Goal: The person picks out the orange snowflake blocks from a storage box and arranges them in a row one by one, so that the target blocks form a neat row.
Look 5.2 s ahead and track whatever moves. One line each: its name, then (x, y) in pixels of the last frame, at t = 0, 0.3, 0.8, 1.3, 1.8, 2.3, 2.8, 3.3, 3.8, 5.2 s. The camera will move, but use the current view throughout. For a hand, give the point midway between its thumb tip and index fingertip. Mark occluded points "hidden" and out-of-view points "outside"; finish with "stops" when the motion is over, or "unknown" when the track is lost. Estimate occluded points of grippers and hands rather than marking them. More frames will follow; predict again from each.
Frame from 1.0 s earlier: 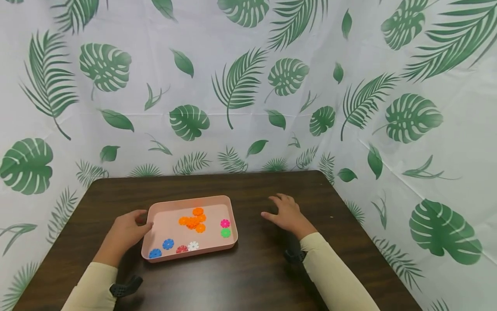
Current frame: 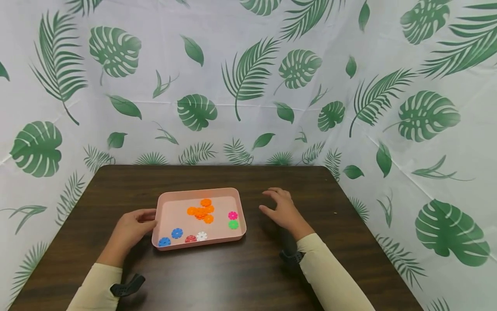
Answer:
orange snowflake block: (202, 212) (202, 212) (202, 212) (202, 212) (199, 210) (200, 208) (205, 203) (216, 194) (240, 182) (276, 209)
right hand: (263, 200) (249, 197) (214, 202) (201, 214) (199, 213) (200, 213) (207, 205) (219, 196) (242, 185) (277, 209)

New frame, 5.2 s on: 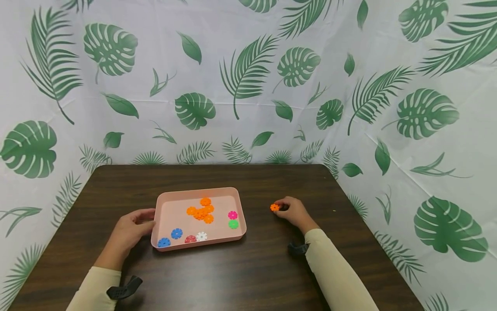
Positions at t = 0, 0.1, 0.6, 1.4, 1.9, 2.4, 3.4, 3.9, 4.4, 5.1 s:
right hand: (277, 208) (276, 208) (277, 208) (273, 197) (244, 187) (213, 201) (199, 214) (198, 215) (198, 215) (200, 210)

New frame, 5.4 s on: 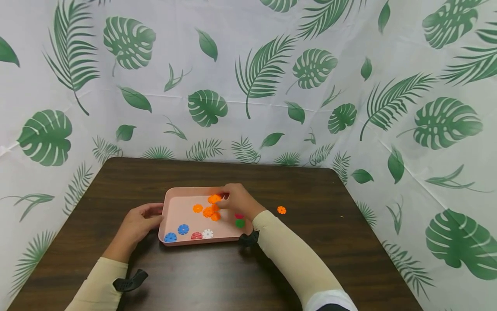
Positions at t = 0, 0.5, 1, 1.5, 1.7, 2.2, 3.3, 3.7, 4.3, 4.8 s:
orange snowflake block: (215, 199) (258, 184) (295, 197) (294, 208) stops
right hand: (218, 201) (260, 186) (297, 199) (296, 209) (295, 210) (294, 211) (300, 204) (298, 191) (262, 178) (230, 182)

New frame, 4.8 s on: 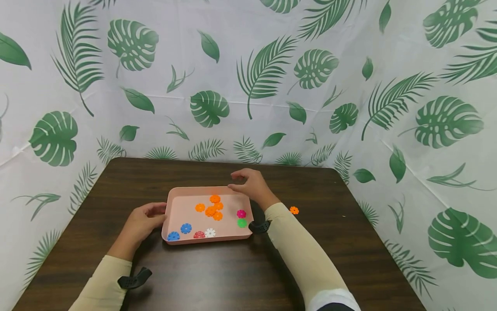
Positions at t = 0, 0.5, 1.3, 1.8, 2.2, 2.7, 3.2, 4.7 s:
orange snowflake block: (212, 210) (212, 210) (211, 211) (212, 206) (219, 197) (246, 190) (281, 196) (303, 209)
right hand: (232, 182) (214, 200) (212, 212) (213, 207) (221, 199) (248, 193) (282, 196) (305, 210)

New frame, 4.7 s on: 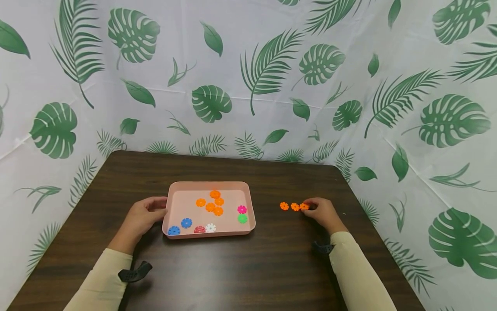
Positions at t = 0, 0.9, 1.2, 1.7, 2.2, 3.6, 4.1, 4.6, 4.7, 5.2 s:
orange snowflake block: (200, 202) (200, 202) (200, 202) (200, 202) (200, 202) (198, 202) (209, 191) (246, 176) (255, 176) (293, 183)
right hand: (305, 207) (308, 202) (293, 191) (245, 178) (208, 191) (200, 204) (210, 193) (249, 179) (257, 178) (296, 186)

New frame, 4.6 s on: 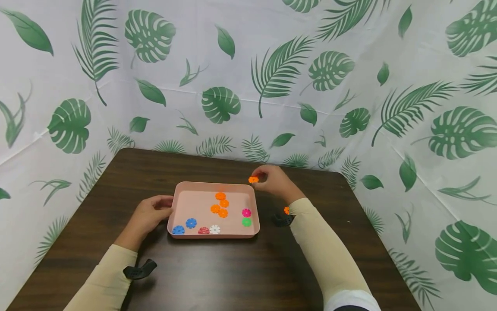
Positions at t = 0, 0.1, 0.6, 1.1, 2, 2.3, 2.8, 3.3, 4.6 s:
orange snowflake block: (253, 180) (262, 180) (300, 189) (317, 209) (316, 214) stops
right hand: (256, 182) (264, 182) (302, 191) (319, 210) (319, 214) (320, 208) (318, 189) (287, 176) (217, 204)

